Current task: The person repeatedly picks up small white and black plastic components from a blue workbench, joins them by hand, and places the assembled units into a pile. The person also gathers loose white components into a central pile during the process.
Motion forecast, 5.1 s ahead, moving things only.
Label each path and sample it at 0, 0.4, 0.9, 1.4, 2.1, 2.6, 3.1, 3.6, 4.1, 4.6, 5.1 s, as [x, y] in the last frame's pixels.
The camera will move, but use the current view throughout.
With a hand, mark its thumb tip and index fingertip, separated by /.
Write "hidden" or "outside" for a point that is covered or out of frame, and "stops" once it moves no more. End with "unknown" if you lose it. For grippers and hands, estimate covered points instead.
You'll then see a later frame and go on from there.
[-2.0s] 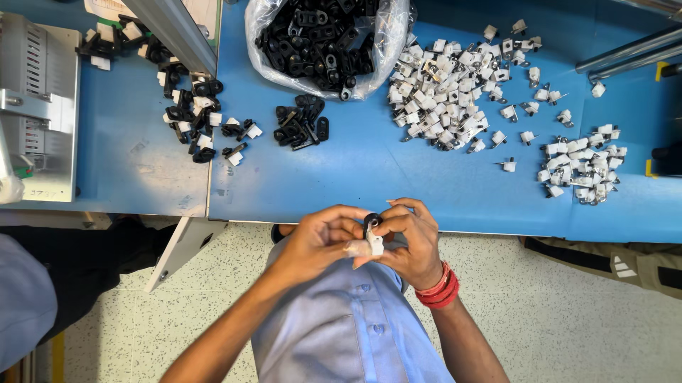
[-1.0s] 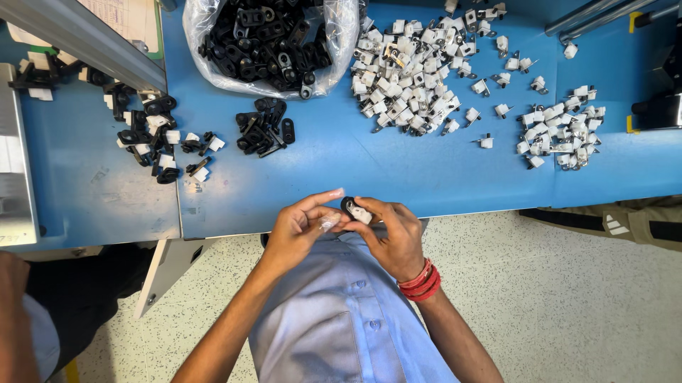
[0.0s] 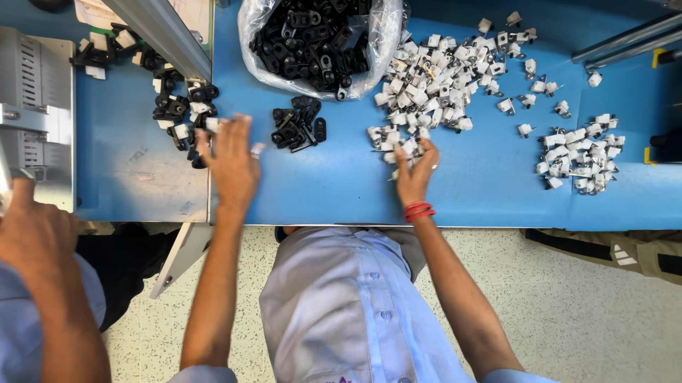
bunch of black and white assembled units: [202, 130] [200, 93] [202, 110] stops
black plastic link: hidden hidden hidden [303, 152] [354, 196] [357, 254] [375, 197] [375, 206] [378, 199] [375, 196] [389, 219]
white plastic component: hidden hidden [364, 145] [357, 187] [370, 196] [376, 257] [387, 202] [380, 215] [393, 209] [383, 215] [388, 240]
left hand: [253, 142]/[247, 117] [212, 109]/[223, 104] [275, 145]/[276, 120] [300, 164]/[285, 142] [353, 205]/[350, 176] [361, 235]/[370, 252] [365, 214]/[369, 204] [365, 210]/[368, 216] [366, 207]/[368, 206] [362, 197]/[366, 192] [369, 217]/[383, 210]
right hand: [401, 150]/[421, 141] [390, 159]/[417, 145] [363, 150]/[366, 142] [356, 192]/[356, 179] [368, 202]/[373, 187] [386, 255]/[383, 251] [383, 208]/[390, 191] [377, 219]/[391, 208] [384, 209]/[405, 197] [369, 225]/[392, 204] [365, 254]/[398, 229]

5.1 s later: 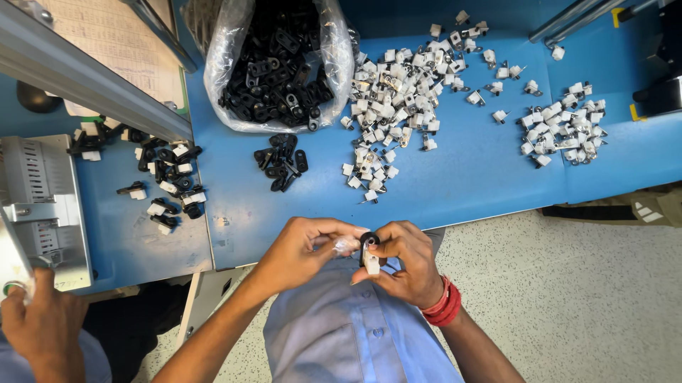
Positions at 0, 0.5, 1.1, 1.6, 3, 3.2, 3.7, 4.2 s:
black plastic link: [369, 243] [377, 232] [195, 179] hidden hidden hidden hidden hidden
white plastic component: [372, 264] [379, 254] [195, 166] hidden hidden hidden hidden hidden
white plastic component: hidden hidden [514, 170] [492, 174] stops
black plastic link: hidden hidden hidden [286, 181] [364, 249] [355, 216] [359, 229] [370, 226]
white plastic component: [371, 196] [371, 196] [371, 196] [357, 203] [359, 234] [361, 220] [362, 239] [377, 234]
left hand: [350, 245]/[363, 234] [363, 248]/[371, 219] [208, 187]/[189, 170] [283, 198]/[281, 175] [348, 241]/[349, 230] [346, 236]/[348, 223] [355, 236]/[360, 234] [358, 233]/[363, 231]
right hand: [352, 282]/[378, 252] [356, 271]/[385, 240] [396, 206]/[408, 179] [345, 209]/[356, 197] [377, 228]/[360, 222] [373, 223]/[362, 205] [357, 244]/[369, 228] [373, 236]/[392, 224]

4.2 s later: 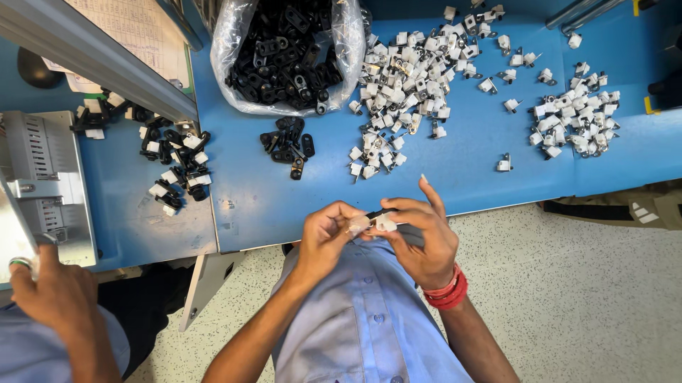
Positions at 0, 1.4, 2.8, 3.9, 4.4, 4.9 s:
black plastic link: [297, 168] [297, 168] [320, 185] [386, 256] [371, 226] [374, 224]
white plastic component: hidden hidden [367, 201] [383, 243] [375, 241] [387, 232]
left hand: [363, 222]/[368, 220] [361, 227]/[366, 204] [316, 195]/[319, 177] [376, 257]/[363, 240] [358, 245]/[364, 229] [358, 234]/[368, 234]
right hand: [380, 225]/[400, 213] [363, 242]/[383, 215] [362, 207]/[361, 194] [389, 245]/[380, 232] [367, 250]/[380, 230] [375, 239]/[398, 222]

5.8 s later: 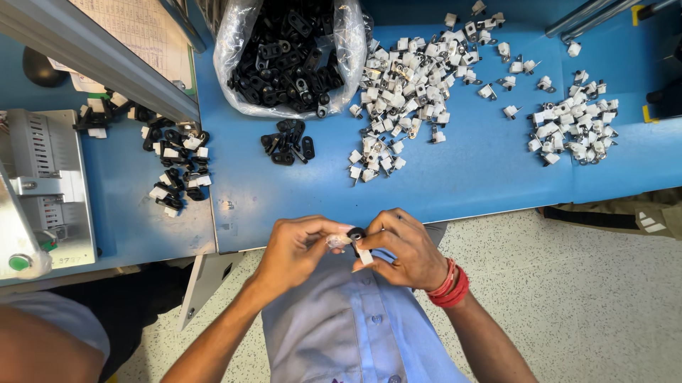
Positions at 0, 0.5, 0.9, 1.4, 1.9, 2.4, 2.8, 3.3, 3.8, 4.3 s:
black plastic link: [356, 236] [373, 216] [372, 219] [251, 182] [209, 173] stops
white plastic component: [364, 255] [373, 235] [372, 239] [256, 169] [203, 164] stops
black plastic link: [308, 147] [308, 147] [308, 147] [308, 147] [303, 145] [351, 195] [347, 213] [351, 249] [353, 219] [374, 220]
white plastic component: hidden hidden [353, 170] [350, 173] [342, 207] [363, 196] [360, 214] [360, 238] [362, 229] [379, 228]
left hand: [333, 237]/[347, 227] [348, 241]/[356, 225] [356, 233]/[359, 231] [265, 188]/[248, 174] [317, 168]/[306, 149] [350, 209]/[343, 178] [343, 218]/[340, 205] [348, 234]/[348, 235] [349, 234]/[351, 209] [352, 227]/[360, 220]
right hand: [355, 269]/[362, 243] [361, 246]/[382, 223] [357, 255]/[379, 227] [346, 197]/[348, 171] [331, 214]/[342, 200] [368, 203]/[370, 191] [365, 220]/[363, 206] [362, 244]/[358, 229] [358, 245]/[367, 218] [370, 236]/[391, 224]

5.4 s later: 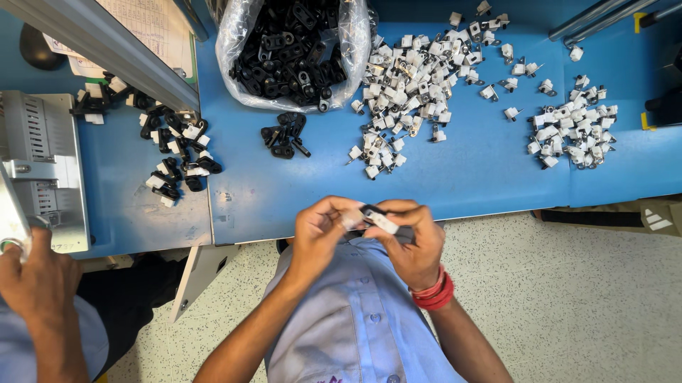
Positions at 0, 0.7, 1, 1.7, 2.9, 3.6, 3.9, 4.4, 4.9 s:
black plastic link: [369, 212] [364, 226] [372, 218] [316, 201] [247, 136] stops
white plastic component: [386, 224] [367, 248] [373, 237] [328, 199] [254, 132] stops
black plastic link: hidden hidden hidden hidden [343, 177] [362, 232] [358, 243] [350, 254] [349, 249]
white plastic component: hidden hidden hidden hidden [367, 196] [372, 222] [369, 238] [363, 243] [364, 245]
left hand: [353, 215]/[358, 210] [357, 237]/[364, 223] [350, 226]/[361, 219] [318, 216]/[314, 194] [339, 182]/[334, 175] [347, 222]/[354, 216] [348, 230]/[353, 230] [342, 234]/[347, 237] [348, 234]/[352, 238]
right hand: [367, 230]/[392, 218] [351, 265]/[374, 237] [355, 255]/[381, 228] [354, 221]/[359, 188] [360, 203]/[369, 189] [378, 221]/[368, 206] [380, 237]/[361, 224] [375, 242]/[356, 230] [377, 240]/[358, 233]

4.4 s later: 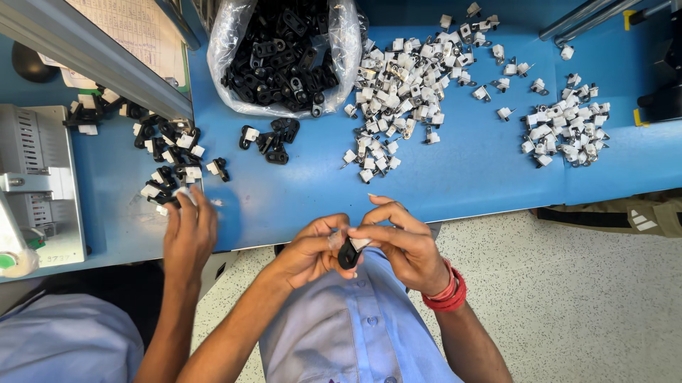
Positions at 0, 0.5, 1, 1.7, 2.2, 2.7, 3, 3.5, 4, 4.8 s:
black plastic link: [347, 254] [346, 249] [362, 238] [348, 225] [357, 252] [350, 218] [359, 216] [363, 223] [355, 230] [366, 222]
white plastic component: [360, 243] [361, 244] [356, 226] [354, 221] [358, 237] [358, 230] [365, 224] [376, 233] [363, 252] [370, 241]
left hand: [340, 235]/[345, 238] [346, 234]/[350, 238] [342, 232]/[336, 230] [339, 235]/[334, 227] [345, 235]/[340, 229] [343, 234]/[343, 215] [352, 226]/[356, 227] [349, 226]/[356, 225] [349, 229]/[351, 224] [344, 227]/[355, 217]
right hand: [372, 241]/[353, 230] [374, 239]/[355, 232] [371, 226]/[352, 213] [359, 228]/[354, 205] [369, 235]/[355, 223] [355, 238]/[359, 215] [358, 229]/[369, 218] [366, 230]/[377, 224] [350, 265]/[361, 238] [352, 261]/[376, 229]

